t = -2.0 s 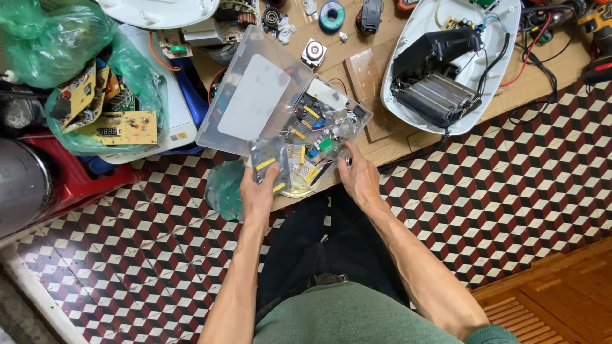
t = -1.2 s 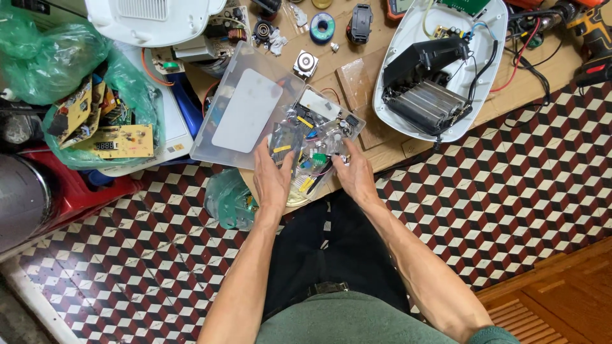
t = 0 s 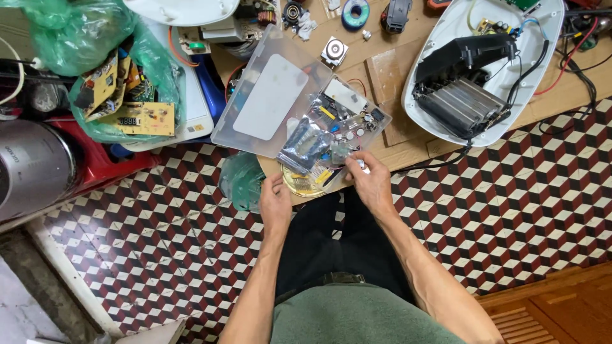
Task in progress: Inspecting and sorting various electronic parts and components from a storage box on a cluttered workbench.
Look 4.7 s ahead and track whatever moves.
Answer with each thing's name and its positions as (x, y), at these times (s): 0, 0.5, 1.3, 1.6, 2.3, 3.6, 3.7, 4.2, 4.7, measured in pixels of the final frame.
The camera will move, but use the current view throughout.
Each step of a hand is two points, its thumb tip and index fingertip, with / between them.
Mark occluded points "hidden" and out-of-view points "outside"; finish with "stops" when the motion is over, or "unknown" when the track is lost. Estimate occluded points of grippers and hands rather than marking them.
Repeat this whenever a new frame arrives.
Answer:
larger handful of metal potentiometers: (361, 165) (371, 159) (377, 147) (381, 151) (390, 145) (406, 172) (407, 171) (387, 147) (367, 124)
left hand: (284, 185)/(279, 173) (329, 163)/(327, 154) (346, 143)/(339, 137) (344, 148)/(336, 142) (358, 149)/(351, 140) (375, 137)/(362, 131) (378, 136)/(364, 129) (366, 144)/(359, 143) (331, 154)/(331, 153)
right hand: (350, 159)/(348, 158) (363, 153)/(365, 149) (366, 144)/(371, 135) (368, 147)/(365, 148) (378, 142)/(390, 132) (413, 157)/(399, 152) (411, 150)/(400, 156) (390, 139)/(385, 149) (366, 127)/(368, 116)

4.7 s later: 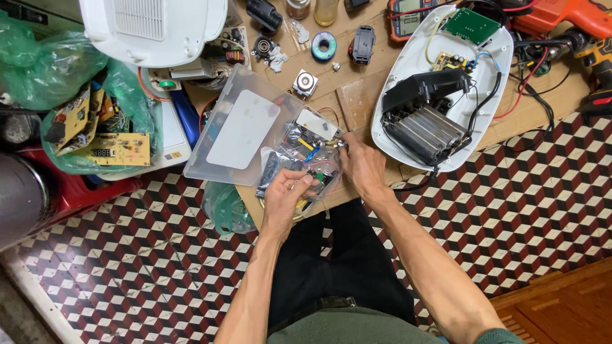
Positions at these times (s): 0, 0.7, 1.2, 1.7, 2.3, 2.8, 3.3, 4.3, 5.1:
larger handful of metal potentiometers: (341, 144) (358, 167) (358, 172) (360, 173) (350, 173) (357, 179) (355, 175) hidden hidden
smaller handful of metal potentiometers: (291, 185) (292, 184) (302, 178) (317, 174) (316, 173) (315, 164) hidden hidden hidden
left hand: (307, 178)/(307, 175) (291, 172)/(297, 168) (315, 166)/(321, 165) (336, 169)/(335, 155) (337, 169)/(334, 156) (328, 160)/(321, 142) (318, 138)/(320, 111) (315, 150)/(305, 135) (319, 161)/(313, 150)
right hand: (341, 148)/(342, 137) (349, 147)/(346, 155) (353, 155)/(345, 149) (356, 154)/(350, 158) (344, 155)/(339, 155) (350, 160)/(344, 160) (350, 155)/(344, 150) (333, 144)/(335, 130) (329, 152)/(333, 146)

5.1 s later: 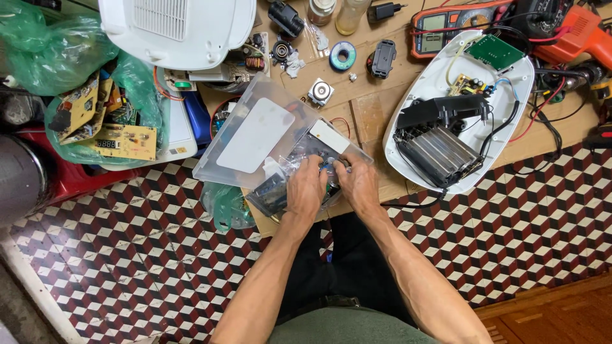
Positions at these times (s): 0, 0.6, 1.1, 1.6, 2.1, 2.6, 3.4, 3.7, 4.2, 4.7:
larger handful of metal potentiometers: hidden hidden (371, 181) (365, 189) (357, 197) (337, 228) (341, 244) (353, 242) (361, 234) (344, 206)
smaller handful of metal potentiometers: hidden hidden hidden (318, 183) (333, 198) (321, 206) (318, 237) (313, 242) (304, 256) (306, 282)
left hand: (324, 171)/(319, 159) (325, 168)/(321, 157) (331, 172)/(333, 163) (331, 172)/(325, 167) (324, 191)/(328, 183) (309, 201)/(318, 186) (304, 236)/(307, 221) (299, 238)/(306, 226) (287, 252)/(295, 232) (291, 278)/(298, 257)
right hand: (335, 162)/(339, 156) (343, 181)/(343, 173) (358, 176)/(358, 173) (342, 171)/(343, 160) (347, 176)/(350, 177) (320, 210)/(324, 211) (319, 237)/(321, 235) (332, 229)/(330, 230) (343, 225)/(338, 220) (331, 199)/(327, 192)

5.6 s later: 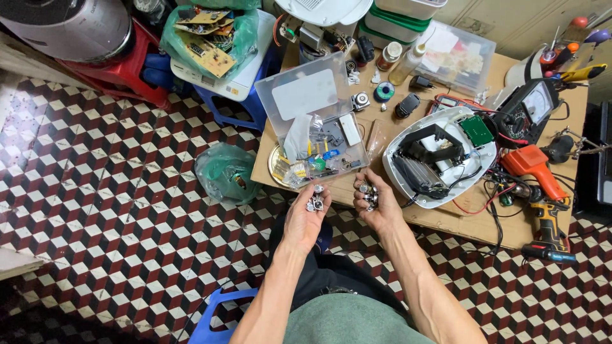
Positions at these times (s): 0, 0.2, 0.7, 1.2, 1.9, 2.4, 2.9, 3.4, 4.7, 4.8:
larger handful of metal potentiometers: (368, 194) (382, 193) (429, 165) (494, 158) outside outside outside stops
smaller handful of metal potentiometers: (316, 200) (328, 190) (380, 144) (456, 134) (590, 229) (583, 211) (593, 235) stops
small green plastic bag of scraps: (227, 174) (227, 174) (227, 174) (227, 174) (227, 174) (227, 174) (227, 174) (227, 174) (281, 155) (281, 158)
left hand: (310, 188)/(317, 182) (318, 181)/(324, 174) (351, 154)/(359, 150) (391, 148)/(398, 146) (512, 223)/(512, 221) (509, 219)/(502, 209) (499, 218)/(492, 208) (464, 213)/(467, 222) (317, 194)/(315, 178) (316, 192)/(314, 180)
right hand: (372, 170)/(362, 177) (377, 172)/(369, 177) (406, 169)/(394, 171) (433, 168)/(421, 167) (537, 234)/(528, 231) (550, 226)/(543, 222) (540, 233)/(533, 224) (512, 224)/(482, 224) (344, 194)/(346, 190) (343, 193)/(347, 186)

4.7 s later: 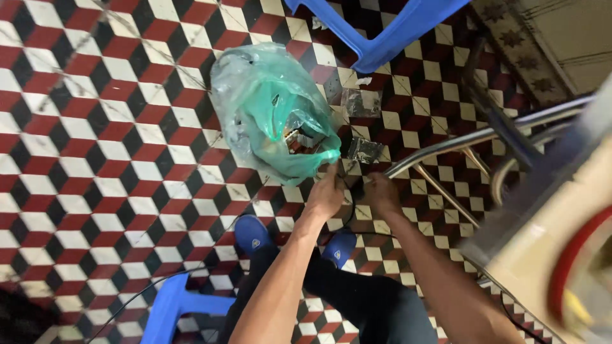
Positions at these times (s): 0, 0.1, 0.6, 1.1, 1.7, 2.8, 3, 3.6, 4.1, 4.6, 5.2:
silver anti-static component bag: (365, 151) (368, 159) (369, 179) (363, 176) (573, 287) outside stops
small silvery component bag: (362, 102) (362, 102) (362, 102) (351, 143) hidden outside outside outside hidden hidden hidden
small green plastic bag of scraps: (274, 113) (275, 120) (272, 141) (267, 135) (283, 16) stops
single small silver potentiometer: (481, 35) (481, 35) (481, 35) (481, 35) (481, 35) (481, 35) (481, 35) (481, 35) (500, 21) (526, 3) outside
small white translucent pouch: (351, 82) (351, 82) (351, 82) (351, 82) (351, 82) (549, 35) (556, 53) outside outside outside outside
left hand: (340, 184)/(335, 156) (338, 180)/(331, 160) (331, 186)/(314, 153) (329, 187)/(305, 155) (434, 255)/(418, 243) outside outside unknown
right hand: (368, 183)/(370, 176) (368, 181)/(371, 170) (381, 179)/(384, 173) (365, 162)/(369, 152) (452, 217)/(462, 215) outside outside outside unknown

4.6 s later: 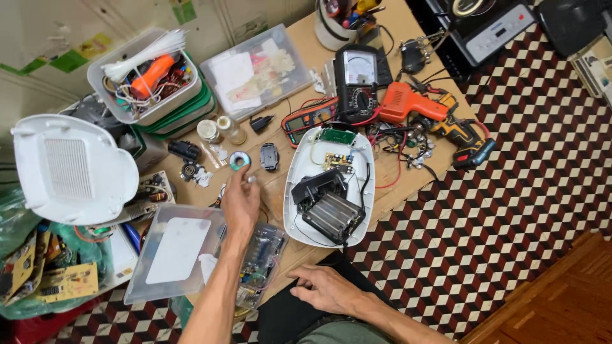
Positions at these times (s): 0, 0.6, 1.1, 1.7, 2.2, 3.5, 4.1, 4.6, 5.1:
single small silver potentiometer: (251, 179) (281, 201) (305, 180) (366, 136) (345, 159) hidden hidden (340, 172) hidden
helping-hands stand with magnifying glass: (438, 34) (438, 34) (445, 41) (517, 6) (450, 148) (393, 205) (398, 206) (411, 193) (454, 166)
left hand: (259, 184)/(253, 171) (286, 212)/(290, 202) (318, 186)/(302, 170) (388, 140)/(362, 123) (362, 166)/(341, 150) (369, 175)/(343, 162) (373, 176)/(347, 160) (350, 184)/(333, 169) (233, 247)/(224, 244)
right hand: (294, 293)/(288, 276) (380, 251)/(370, 245) (445, 60)/(464, 47) (516, 3)/(511, 23) (443, 162)/(416, 160) (401, 224)/(380, 216) (405, 224)/(385, 220) (415, 200)/(397, 196) (460, 163)/(441, 169)

